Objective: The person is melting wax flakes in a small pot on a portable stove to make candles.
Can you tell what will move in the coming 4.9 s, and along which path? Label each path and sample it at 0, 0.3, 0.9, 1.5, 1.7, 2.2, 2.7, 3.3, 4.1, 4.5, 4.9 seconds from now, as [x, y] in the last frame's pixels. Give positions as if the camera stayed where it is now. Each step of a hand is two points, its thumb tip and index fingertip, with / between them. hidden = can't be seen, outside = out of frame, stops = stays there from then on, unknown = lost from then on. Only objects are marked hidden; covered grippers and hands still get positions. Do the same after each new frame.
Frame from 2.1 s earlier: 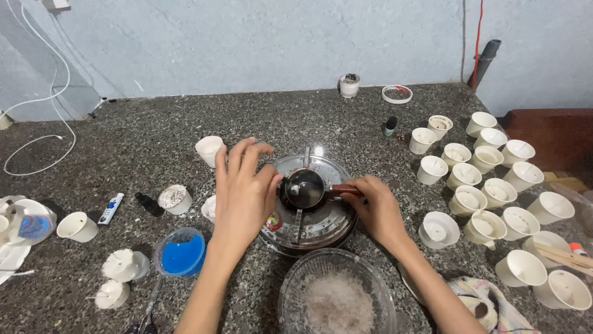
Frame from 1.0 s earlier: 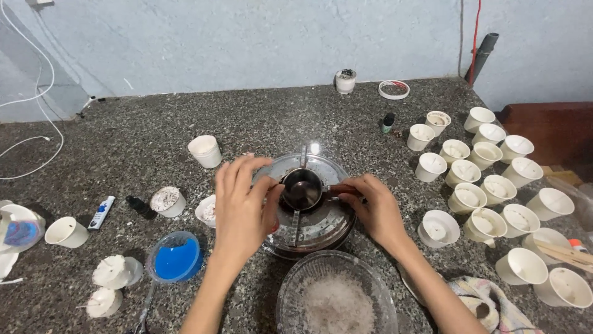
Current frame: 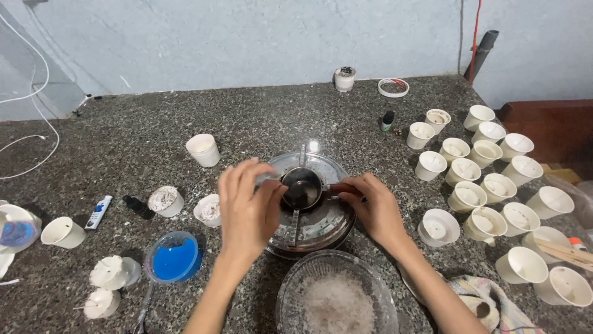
small metal spoon: [292, 192] [287, 189] [284, 181] [285, 183] [293, 185] [287, 190] [291, 191] [283, 187] stops
left hand: [282, 188]/[279, 193] [272, 182]/[269, 186] [270, 167]/[264, 178] [277, 179]/[273, 189] [284, 179]/[284, 189] [273, 181]/[272, 187] [281, 183]/[276, 188] [270, 178]/[270, 187] [274, 180]/[274, 184] [268, 177]/[265, 182] [270, 178]/[266, 182]

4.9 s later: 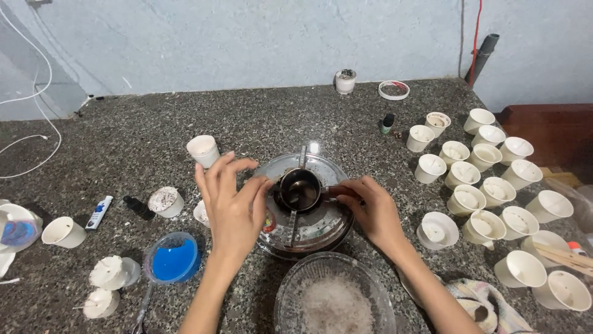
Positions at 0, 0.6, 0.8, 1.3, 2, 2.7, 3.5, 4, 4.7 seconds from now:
small metal spoon: [282, 191] [287, 194] [293, 197] [290, 197] [289, 193] [288, 194] [293, 198] [299, 200] [284, 200]
left hand: [269, 180]/[265, 184] [276, 188]/[272, 190] [281, 195]/[280, 198] [276, 195]/[275, 198] [274, 189]/[271, 195] [275, 186]/[270, 192] [284, 195]/[280, 201] [291, 201]/[286, 208] [267, 201]/[262, 204]

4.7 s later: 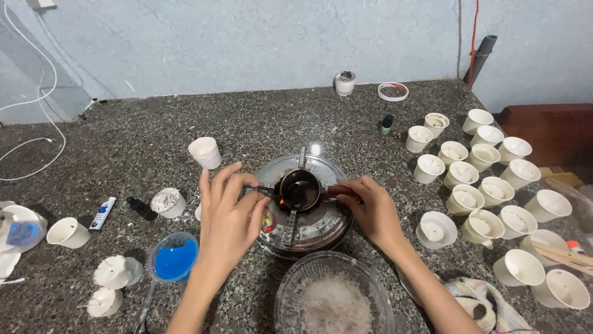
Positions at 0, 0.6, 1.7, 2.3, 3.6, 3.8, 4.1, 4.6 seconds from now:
small metal spoon: [283, 199] [288, 200] [288, 198] [290, 192] [297, 192] [297, 191] [293, 198] [287, 198]
left hand: [266, 200]/[262, 203] [274, 198]/[273, 200] [277, 192]/[274, 196] [279, 187]/[272, 192] [287, 193]/[283, 200] [284, 192]/[279, 196] [282, 195]/[278, 201] [274, 198]/[268, 202]

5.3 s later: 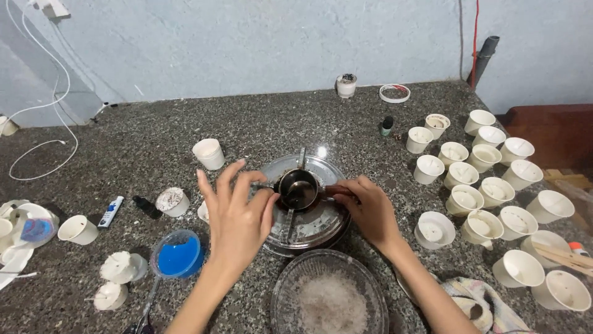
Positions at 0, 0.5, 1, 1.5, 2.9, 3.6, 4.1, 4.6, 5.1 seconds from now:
small metal spoon: [287, 198] [283, 191] [283, 183] [296, 188] [295, 182] stops
left hand: [274, 194]/[269, 200] [268, 191]/[262, 200] [267, 176]/[261, 183] [285, 193]/[284, 198] [284, 178]/[278, 191] [282, 184]/[276, 195] stops

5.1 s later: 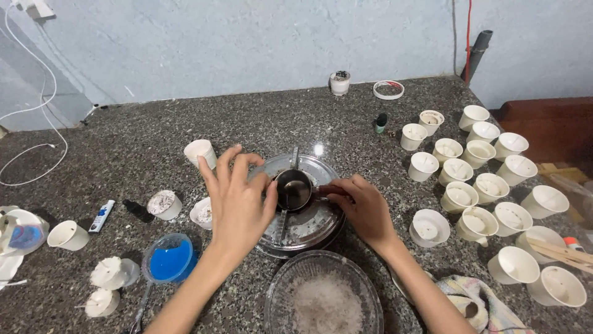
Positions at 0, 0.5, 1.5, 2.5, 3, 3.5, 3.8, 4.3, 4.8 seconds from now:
small metal spoon: [284, 186] [273, 191] [278, 195] [270, 203] [258, 197] [253, 202] [284, 206] [414, 211] [438, 237]
left hand: [273, 185]/[267, 193] [258, 187]/[255, 197] [271, 191]/[269, 202] [251, 204]/[249, 207] [227, 198]/[232, 209] [219, 204]/[225, 217] [253, 208]/[255, 217] [399, 197]/[391, 207] [439, 232]/[426, 230]
right hand: [329, 195]/[331, 187] [329, 194]/[330, 186] [328, 195]/[329, 186] [331, 199]/[327, 184] [326, 195]/[333, 183] [332, 197]/[344, 175] [406, 162]/[414, 153] [529, 263]/[523, 253] [450, 265]/[472, 231]

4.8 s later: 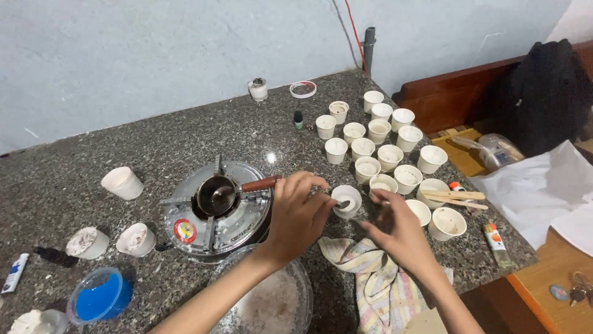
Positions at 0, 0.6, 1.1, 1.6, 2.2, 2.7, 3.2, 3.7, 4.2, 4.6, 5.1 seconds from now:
small metal spoon: [335, 204] [340, 203] [333, 202] [342, 207] [349, 212] [340, 211] [327, 195] [332, 199] [344, 213] [342, 225] [357, 261]
white cup candle mold: [346, 201] [347, 202] [346, 203] [346, 202] [346, 202] [347, 202] [346, 202] [351, 203] [374, 222] [382, 243] [380, 250]
left hand: [334, 200]/[327, 200] [347, 204]/[337, 209] [331, 203]/[322, 208] [339, 206]/[331, 212] [349, 209]/[339, 216] [335, 211]/[330, 213] [315, 183]/[307, 193] [313, 183]/[307, 194] [316, 196]/[313, 210] [314, 213]/[308, 217] [347, 272]/[336, 267]
right hand: [359, 226]/[372, 194] [341, 222]/[348, 178] [346, 222]/[351, 179] [342, 221]/[352, 176] [344, 222]/[353, 176] [347, 220]/[352, 178] [349, 221]/[351, 179] [357, 223]/[359, 169] [376, 247]/[389, 177] [385, 266]/[404, 191] [383, 276]/[398, 201]

